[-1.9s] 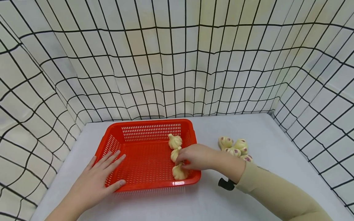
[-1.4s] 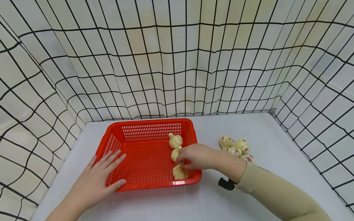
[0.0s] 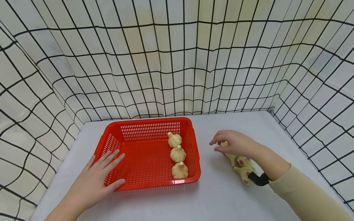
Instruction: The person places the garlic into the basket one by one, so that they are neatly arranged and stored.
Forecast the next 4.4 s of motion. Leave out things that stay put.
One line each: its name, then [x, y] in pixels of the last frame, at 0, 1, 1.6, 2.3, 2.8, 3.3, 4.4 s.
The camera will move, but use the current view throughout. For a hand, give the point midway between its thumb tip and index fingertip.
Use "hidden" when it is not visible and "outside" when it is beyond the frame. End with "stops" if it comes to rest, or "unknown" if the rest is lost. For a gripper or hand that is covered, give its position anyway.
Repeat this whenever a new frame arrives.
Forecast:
garlic bulb: [246, 176] [246, 176] [246, 175] [243, 176] [239, 177] [228, 175] [216, 169]
right hand: [205, 149] [234, 165] [236, 174] [233, 177] [230, 178] [219, 174] [210, 167]

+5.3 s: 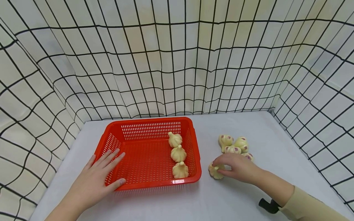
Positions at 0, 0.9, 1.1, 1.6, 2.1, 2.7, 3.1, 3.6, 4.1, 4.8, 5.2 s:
garlic bulb: [216, 171] [216, 159] [216, 153] [207, 141] [190, 130] [167, 129] [159, 132] [156, 138] [161, 140] stops
right hand: [208, 170] [209, 155] [209, 149] [199, 135] [182, 123] [159, 122] [150, 127] [149, 132] [152, 134] [158, 134] [156, 134]

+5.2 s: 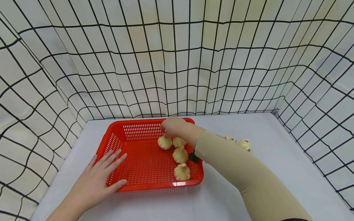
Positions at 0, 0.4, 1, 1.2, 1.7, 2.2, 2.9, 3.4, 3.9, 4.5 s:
right hand: [158, 135] [158, 133] [165, 125] [171, 125] [195, 132] [219, 141] [238, 158] [239, 160] [237, 164] [238, 167]

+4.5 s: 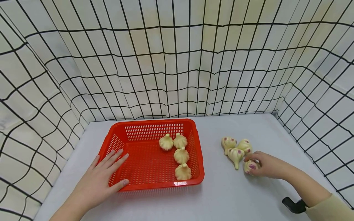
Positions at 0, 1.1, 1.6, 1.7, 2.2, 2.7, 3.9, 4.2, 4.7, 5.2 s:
garlic bulb: [252, 167] [253, 168] [252, 168] [252, 168] [252, 168] [252, 169] [250, 168] [250, 165] [238, 153] [214, 140]
right hand: [238, 167] [241, 168] [241, 167] [242, 167] [247, 168] [249, 167] [243, 162] [244, 159] [233, 148] [208, 136]

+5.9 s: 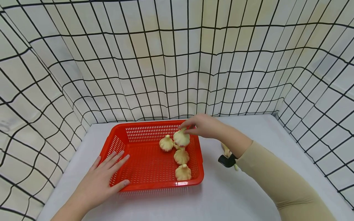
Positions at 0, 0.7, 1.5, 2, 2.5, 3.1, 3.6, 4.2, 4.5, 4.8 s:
garlic bulb: [181, 138] [167, 146] [166, 155] stops
right hand: [175, 132] [158, 141] [158, 150] [159, 152] [159, 148] [169, 141] [188, 143] [213, 148] [222, 151] [225, 156]

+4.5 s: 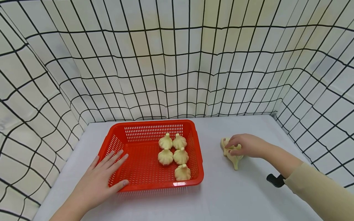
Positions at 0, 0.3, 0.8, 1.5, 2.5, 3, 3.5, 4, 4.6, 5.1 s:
garlic bulb: [235, 157] [235, 157] [233, 157] [231, 160] [226, 163] [227, 164] [227, 164] [226, 165] [226, 165] [226, 162]
right hand: [221, 152] [224, 156] [225, 157] [224, 161] [220, 161] [221, 161] [223, 161] [220, 162] [217, 162] [217, 156]

